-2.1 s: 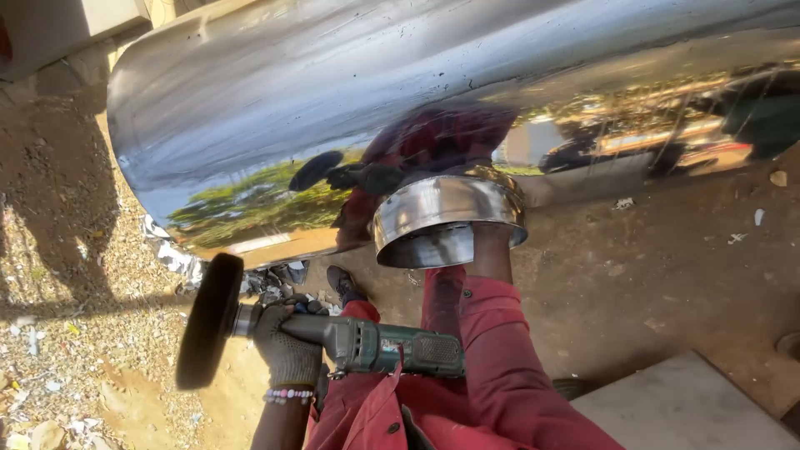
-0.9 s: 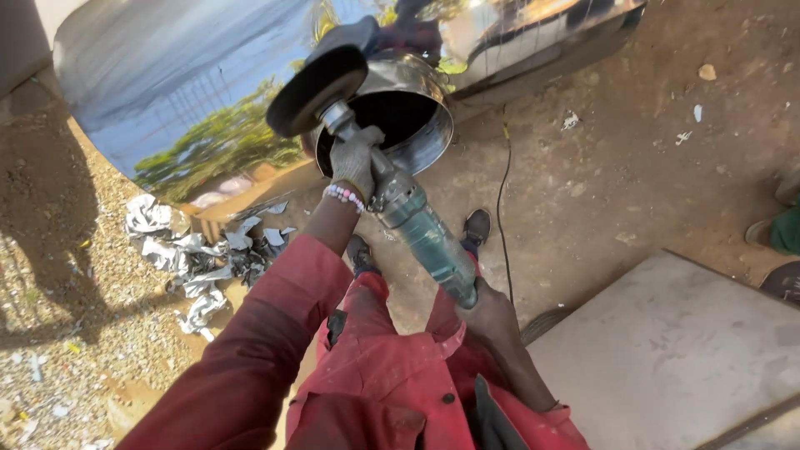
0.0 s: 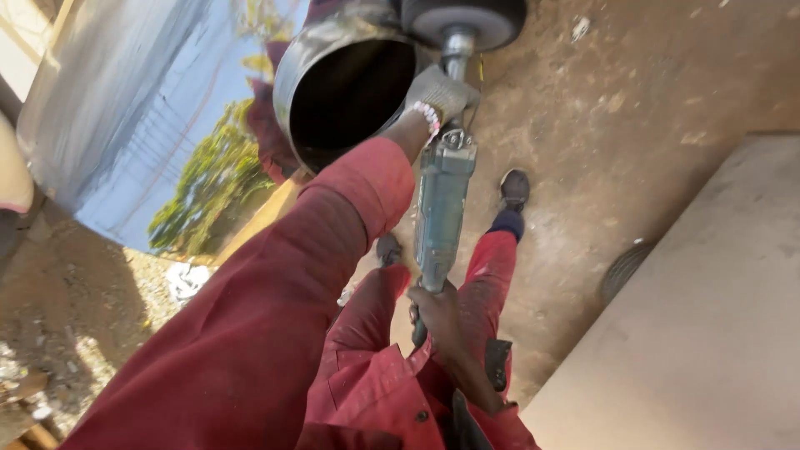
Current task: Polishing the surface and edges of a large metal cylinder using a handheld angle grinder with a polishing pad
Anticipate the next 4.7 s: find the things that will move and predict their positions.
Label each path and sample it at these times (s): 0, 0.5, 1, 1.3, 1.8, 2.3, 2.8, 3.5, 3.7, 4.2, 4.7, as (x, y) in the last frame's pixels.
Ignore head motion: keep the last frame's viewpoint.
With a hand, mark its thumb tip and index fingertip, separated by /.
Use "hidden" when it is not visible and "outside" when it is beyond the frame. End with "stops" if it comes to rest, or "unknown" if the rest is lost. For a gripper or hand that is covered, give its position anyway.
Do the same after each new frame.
green angle grinder with black polishing pad: (450, 150) (413, 149) (409, 145) (360, 142) (352, 149) (456, 138) (400, 133) (404, 132) (370, 151) (376, 169) (403, 113)
left hand: (471, 103)/(453, 89) (444, 103)/(428, 76) (440, 93)/(422, 70) (381, 85)/(361, 71) (359, 83)/(340, 77) (466, 83)/(458, 83) (394, 63)/(381, 66) (396, 60)/(386, 60) (358, 94)/(349, 100) (349, 117)/(342, 126) (369, 56)/(364, 64)
right hand: (409, 291)/(414, 292) (367, 280)/(374, 277) (375, 279)/(381, 276) (363, 284)/(371, 284) (383, 288)/(390, 285) (442, 284)/(449, 287) (458, 272)/(469, 263) (462, 273)/(471, 264) (467, 268)/(480, 241) (506, 248)/(512, 220) (523, 229)/(529, 208)

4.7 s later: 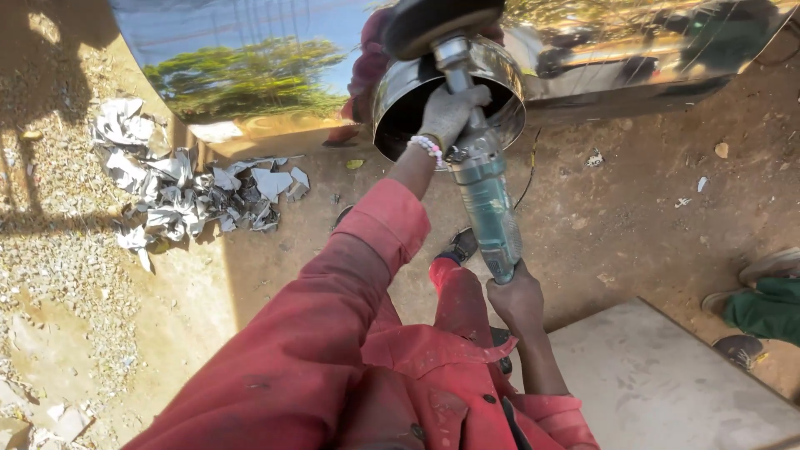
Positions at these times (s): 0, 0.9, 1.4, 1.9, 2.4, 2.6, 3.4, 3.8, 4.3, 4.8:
green angle grinder with black polishing pad: (475, 150) (427, 202) (429, 207) (419, 195) (472, 155) (500, 154) (424, 201) (491, 163) (494, 153) (478, 149)
left hand: (488, 99)/(478, 99) (419, 159)/(409, 166) (418, 172)/(406, 180) (418, 153)/(403, 159) (484, 102)/(467, 99) (512, 99)/(497, 93) (411, 161)/(404, 167) (494, 107)/(473, 108) (505, 97)/(482, 94) (487, 100)/(465, 101)
right hand: (496, 283)/(505, 270) (523, 281)/(529, 270) (525, 285)/(529, 272) (518, 284)/(522, 272) (516, 291)/(528, 275) (524, 292)/(537, 280) (522, 303)/(531, 285) (554, 300)/(562, 282) (552, 288)/(560, 266) (551, 287)/(556, 271)

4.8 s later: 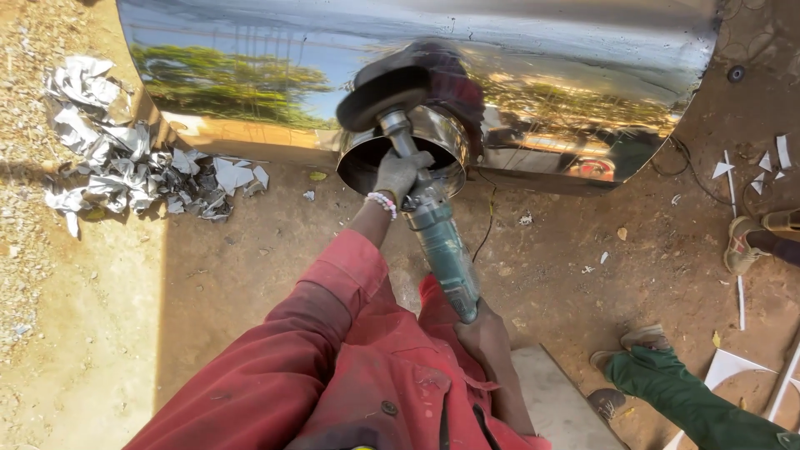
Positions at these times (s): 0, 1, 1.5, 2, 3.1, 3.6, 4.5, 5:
green angle grinder with black polishing pad: (422, 198) (438, 229) (474, 246) (407, 217) (386, 220) (419, 228) (429, 234) (472, 261)
left hand: (435, 161)/(419, 155) (464, 190)/(449, 179) (501, 201)/(486, 197) (419, 169)/(402, 164) (396, 172)/(383, 169) (431, 178)/(418, 174) (437, 179)/(425, 175) (494, 227)/(484, 218)
right hand: (460, 325)/(468, 311) (437, 355)/(441, 345) (457, 368)/(459, 365) (432, 331)/(438, 321) (416, 328)/(433, 323) (438, 353)/(454, 350) (442, 363)/(449, 355) (436, 375)/(437, 369)

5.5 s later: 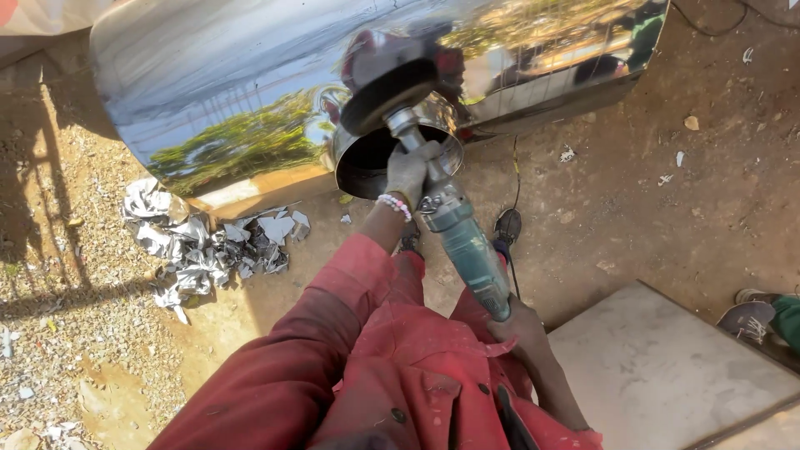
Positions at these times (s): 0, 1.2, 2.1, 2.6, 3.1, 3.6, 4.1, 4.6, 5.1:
green angle grinder with black polishing pad: (441, 204) (400, 207) (505, 216) (459, 193) (400, 205) (461, 184) (412, 197) (423, 191) (401, 214)
left hand: (445, 150)/(428, 146) (393, 163)/(378, 160) (516, 172)/(508, 175) (462, 144)/(450, 137) (388, 160)/(376, 162) (463, 136)/(447, 132) (399, 146)/(393, 154) (405, 139)/(400, 147) (384, 175)/(382, 184)
right hand: (488, 323)/(497, 308) (469, 311)/(478, 291) (498, 329)/(503, 334) (486, 314)/(495, 306) (479, 287)/(490, 266) (487, 293)/(507, 282) (481, 288)/(494, 273) (488, 285)/(504, 268) (487, 285)/(496, 271)

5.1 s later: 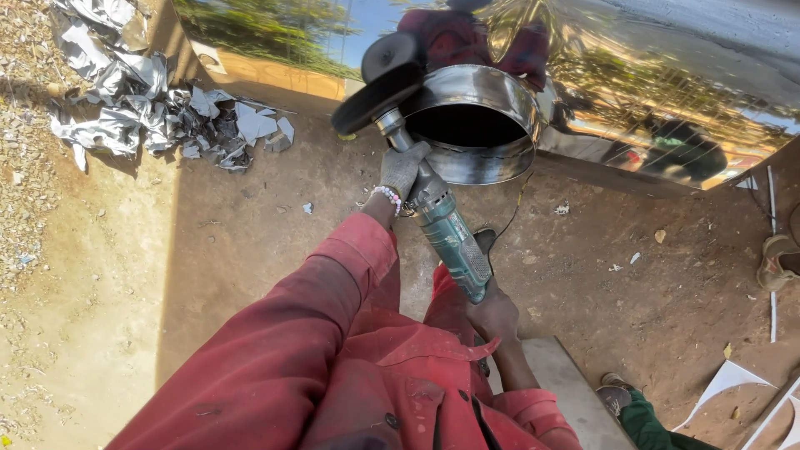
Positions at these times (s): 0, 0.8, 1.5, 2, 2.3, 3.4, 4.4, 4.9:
green angle grinder with black polishing pad: (426, 193) (445, 176) (473, 228) (467, 217) (462, 220) (465, 244) (380, 203) (416, 182)
left hand: (437, 147)/(421, 151) (476, 138)/(461, 127) (508, 229)/(502, 205) (498, 221)/(494, 195) (492, 223)/(489, 200) (504, 239)/(495, 220) (397, 170)/(373, 160) (437, 148)/(414, 137)
right hand: (471, 300)/(482, 289) (448, 297)/(462, 285) (379, 297)/(388, 294) (374, 290)/(382, 282) (368, 289)/(373, 282) (376, 317)/(377, 318) (413, 316)/(418, 308) (442, 305)/(449, 301)

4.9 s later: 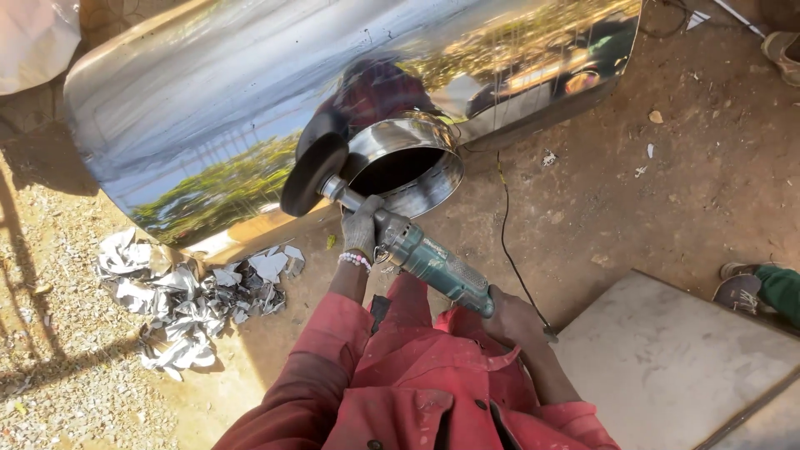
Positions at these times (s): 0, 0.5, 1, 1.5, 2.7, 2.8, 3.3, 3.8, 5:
green angle grinder with black polishing pad: (394, 234) (436, 194) (597, 152) (548, 159) (214, 252) (235, 246) (388, 177) (626, 117) (221, 237)
left hand: (388, 200)/(371, 202) (437, 152)/(416, 155) (620, 102)/(596, 105) (567, 105)/(544, 112) (188, 224)/(189, 232) (203, 217)/(204, 223) (369, 136)/(352, 145) (643, 52)/(620, 66) (200, 206)/(200, 217)
right hand: (485, 315)/(490, 307) (517, 282)/(519, 264) (634, 271)/(633, 262) (585, 276)/(590, 267) (330, 294)/(340, 274) (355, 290)/(360, 270) (492, 262)/(494, 242) (650, 250)/(662, 250) (335, 284)/(341, 242)

